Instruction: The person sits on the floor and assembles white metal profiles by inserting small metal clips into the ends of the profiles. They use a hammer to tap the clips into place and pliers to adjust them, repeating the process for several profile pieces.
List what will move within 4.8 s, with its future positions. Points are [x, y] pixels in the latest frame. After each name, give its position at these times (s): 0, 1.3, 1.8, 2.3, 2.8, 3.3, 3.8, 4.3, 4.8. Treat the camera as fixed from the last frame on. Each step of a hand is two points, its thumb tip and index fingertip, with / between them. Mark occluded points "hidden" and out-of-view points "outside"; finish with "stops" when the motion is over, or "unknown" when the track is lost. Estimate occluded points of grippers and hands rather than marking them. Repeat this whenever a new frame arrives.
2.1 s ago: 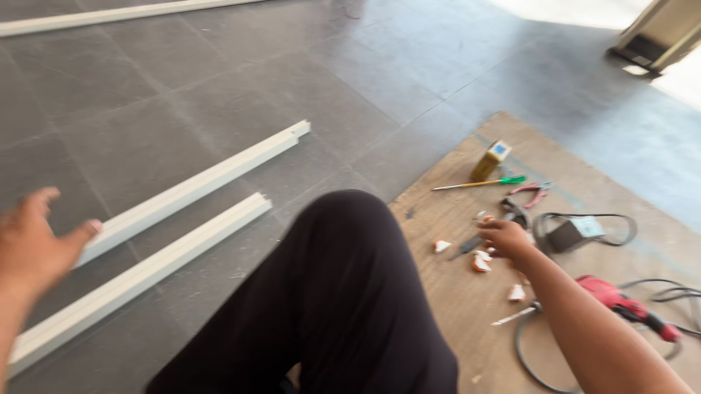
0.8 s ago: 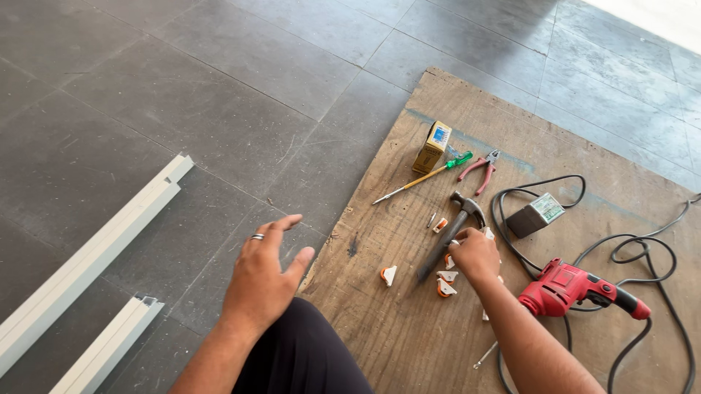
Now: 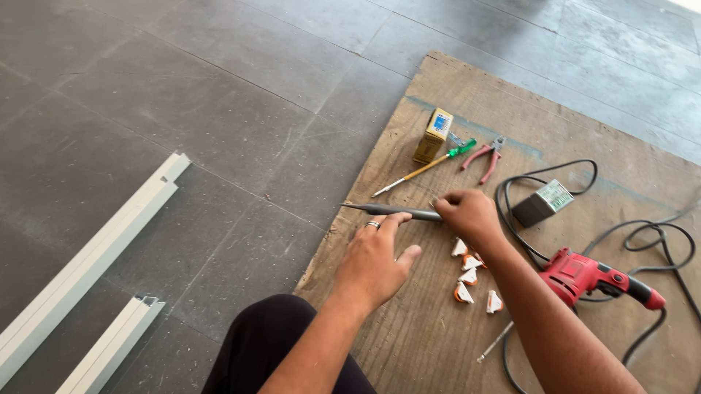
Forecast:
steel claw hammer: [422, 214] [321, 218] [219, 242] [212, 254] stops
pair of long white metal profiles: [60, 293] [60, 293] outside outside outside outside outside outside outside
short white metal profile: [112, 353] [112, 353] [112, 353] outside outside outside outside outside outside
short white metal profile: [99, 347] [99, 347] [99, 347] outside outside outside outside outside outside
small steel screw: hidden [272, 231] [272, 231] [272, 231] [272, 231] [272, 231] [304, 221] outside outside
left hand: [417, 246]/[402, 213] outside outside outside outside outside outside outside outside
right hand: [442, 203]/[441, 201] [310, 217]/[332, 191] [196, 244]/[207, 219] [121, 309]/[136, 294] [104, 325]/[118, 316] [69, 345]/[97, 324] [322, 213]/[327, 204] [86, 302]/[87, 299] outside

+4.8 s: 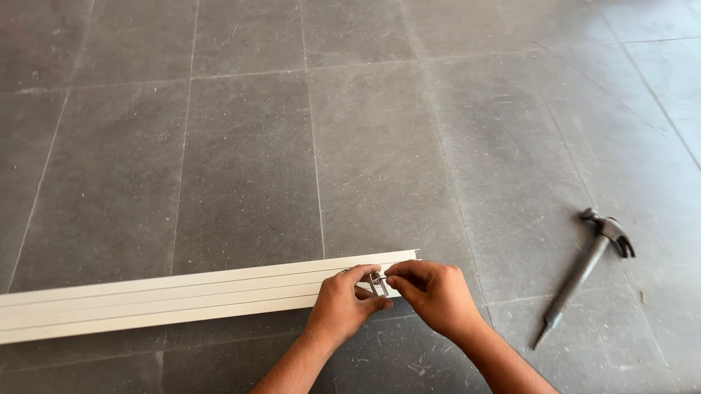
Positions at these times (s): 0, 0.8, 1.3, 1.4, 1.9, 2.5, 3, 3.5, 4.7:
red-handled pliers: outside outside outside outside outside outside outside outside [337, 284]
small metal clip: [376, 285] [376, 274] [385, 280] [385, 283] [387, 284] [388, 250] [528, 257] [493, 263] [304, 249]
small steel screw: [382, 278] [459, 261] [459, 261] [459, 261] [459, 261] [459, 261] [459, 261] [459, 261] hidden
left hand: [389, 303]/[379, 270] [386, 292]/[381, 266] [384, 288]/[388, 281] [378, 277]/[387, 284] [381, 275]/[390, 286] [392, 260]/[389, 246] [539, 270]/[527, 256] [505, 273]/[492, 261] [314, 263]/[317, 239]
right hand: [394, 281]/[394, 273] [445, 261]/[443, 252] [393, 289]/[398, 277] [392, 290]/[397, 279] [385, 294]/[397, 282] [529, 234]/[538, 214] outside outside [381, 263]/[374, 231]

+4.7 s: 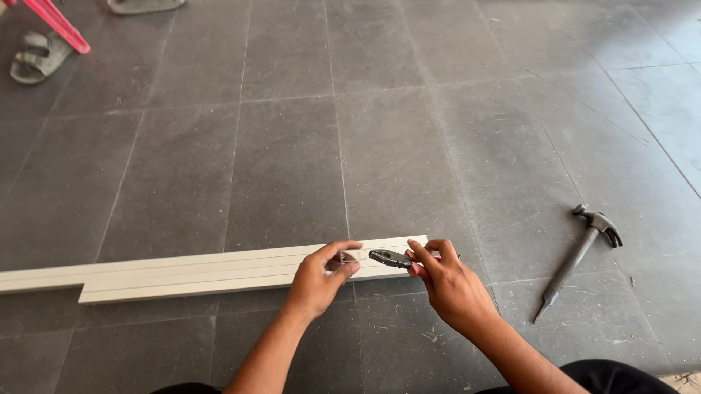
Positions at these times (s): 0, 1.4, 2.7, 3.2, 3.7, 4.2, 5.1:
red-handled pliers: [407, 262] [405, 263] [413, 257] [415, 254] [413, 258] [415, 259] [463, 229]
small metal clip: [350, 257] [362, 263] [361, 268] [366, 268] [361, 264] [362, 265] [355, 266]
left hand: [359, 268]/[361, 248] [369, 269]/[368, 254] [372, 278]/[374, 258] [375, 280]/[377, 257] [371, 274]/[372, 253] [373, 272]/[369, 253] [366, 269]/[365, 248]
right hand: [418, 267]/[411, 241] [408, 274]/[416, 258] [429, 257]/[422, 242] [426, 256]/[423, 233] [426, 259]/[420, 239] [417, 261]/[423, 244] [450, 250]/[456, 244]

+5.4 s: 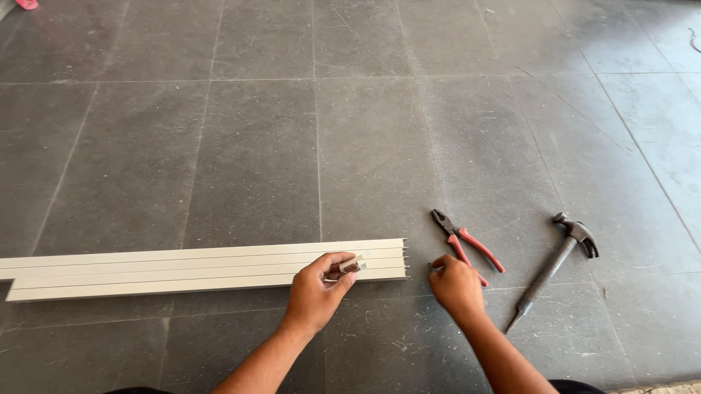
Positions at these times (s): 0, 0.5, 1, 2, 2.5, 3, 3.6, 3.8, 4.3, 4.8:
pair of long white metal profiles: [109, 262] [109, 262] [109, 262] [109, 262] [109, 262] [109, 262] [135, 271] [126, 266] [144, 264] [144, 264]
small steel screw: [430, 266] [419, 261] [368, 265] [355, 272] [344, 264] stops
left hand: [353, 276]/[351, 258] [343, 280]/[357, 259] [358, 281]/[356, 270] [358, 285]/[353, 267] [330, 198]/[337, 170] [296, 158]/[322, 89] [328, 293]/[316, 237] [315, 288]/[303, 235] [233, 224]/[230, 216] [340, 278]/[334, 259]
right hand: [436, 272]/[437, 264] [422, 268]/[424, 263] [380, 267]/[381, 261] [378, 267]/[374, 244] [426, 265]/[435, 212] [474, 286]/[503, 200] [390, 284]/[394, 232] [388, 279]/[399, 227] [478, 225]/[466, 219] [471, 249]/[467, 240]

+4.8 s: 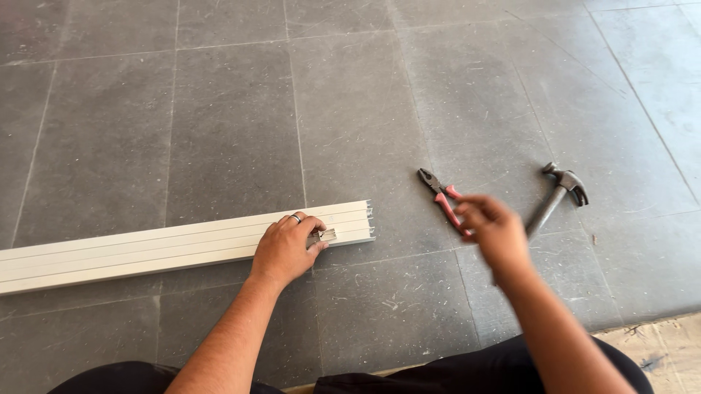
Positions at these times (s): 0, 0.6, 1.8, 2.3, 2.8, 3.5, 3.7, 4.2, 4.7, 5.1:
steel claw hammer: [544, 211] [544, 211] [542, 216] [537, 213] [490, 193] [381, 233] [382, 235] [386, 241] [408, 229] [412, 220]
small metal clip: [324, 235] [372, 247] [373, 245] [370, 247] [367, 246] [364, 249] [357, 249] [356, 249] [364, 249] [366, 247]
small steel screw: [320, 233] hidden [368, 243] [364, 245] stops
left hand: [328, 248]/[321, 229] [370, 263]/[366, 246] stops
right hand: [458, 211]/[455, 203] [385, 262]/[384, 256] [521, 230]/[560, 229] [525, 217]/[532, 216] [473, 222]/[492, 205] [365, 257]/[371, 248] [367, 252]/[370, 250] [366, 253]/[371, 253] [387, 224]/[391, 232] [396, 216]/[398, 225]

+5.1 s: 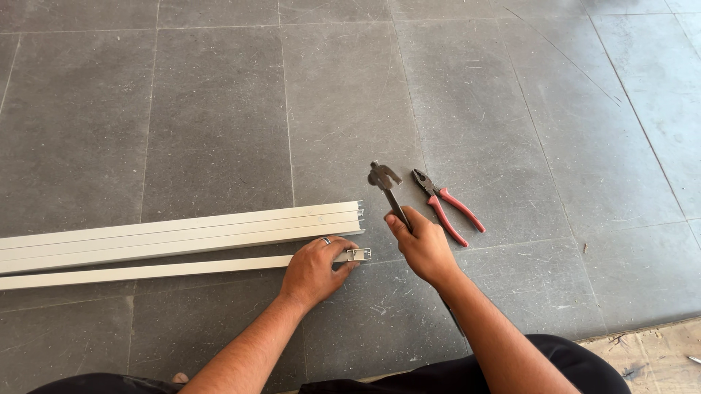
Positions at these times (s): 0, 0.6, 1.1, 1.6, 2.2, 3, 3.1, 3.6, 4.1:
steel claw hammer: [410, 229] [418, 255] [415, 269] [397, 241] [384, 238] [387, 240] [390, 240] [407, 242] [405, 234]
short white metal profile: [158, 246] [158, 246] [158, 246] [158, 246] [153, 250] [166, 250] [164, 251] [167, 252] [173, 252]
small metal clip: [358, 255] [360, 255] [359, 258] [332, 239] [344, 229] [355, 235] stops
small steel screw: [353, 253] [354, 253] [353, 255] [326, 239] [340, 228] [349, 233] stops
left hand: [356, 267]/[352, 251] [357, 266]/[354, 250] [357, 266]/[353, 247] [334, 245]/[324, 234] [347, 241]/[339, 222] [352, 246]/[349, 225] [350, 247]/[349, 226] [353, 249]/[349, 230] [357, 248]/[352, 231]
right hand: [389, 218]/[390, 228] [401, 258]/[418, 268] [398, 267]/[416, 275] [372, 237]/[378, 230] [368, 241]/[368, 235] [372, 246]/[373, 241] [374, 244]/[374, 238] [383, 239]/[385, 234] [387, 230]/[391, 232]

